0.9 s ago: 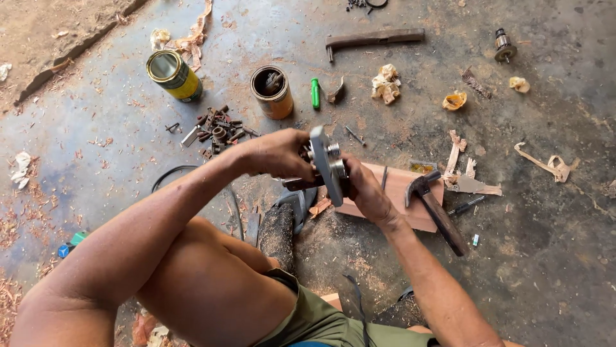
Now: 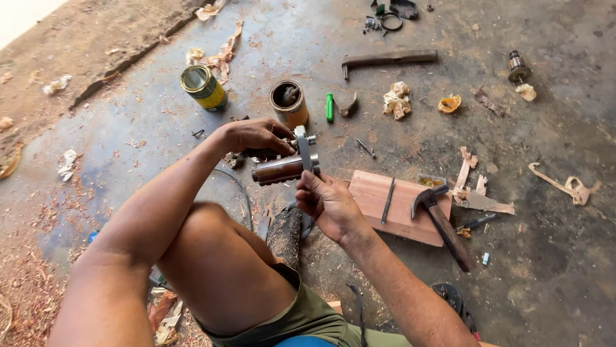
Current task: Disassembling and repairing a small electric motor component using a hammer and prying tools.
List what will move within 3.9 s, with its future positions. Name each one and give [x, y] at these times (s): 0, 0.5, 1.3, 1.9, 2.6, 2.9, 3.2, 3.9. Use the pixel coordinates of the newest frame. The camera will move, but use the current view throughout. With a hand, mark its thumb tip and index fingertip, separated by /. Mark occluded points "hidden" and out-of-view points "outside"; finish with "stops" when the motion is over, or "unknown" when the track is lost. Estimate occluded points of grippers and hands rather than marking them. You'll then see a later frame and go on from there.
grey metal plate with motor rotor and cutter drum: [298, 160] [293, 156] [295, 156] [304, 152] [342, 167] [344, 163] [353, 166] [345, 160]
left hand: [291, 152]/[296, 146] [285, 151]/[292, 142] [279, 151]/[292, 136] [289, 152]/[295, 128] [323, 168]/[316, 149] [318, 157]/[317, 150] [330, 164]/[324, 153] [327, 169]/[331, 153]
right hand: [310, 175]/[305, 180] [305, 171]/[299, 175] [306, 174]/[302, 178] [335, 166]/[312, 173] [370, 145]/[354, 169] [364, 141]/[355, 172] [377, 149]/[359, 172] [411, 133]/[391, 141]

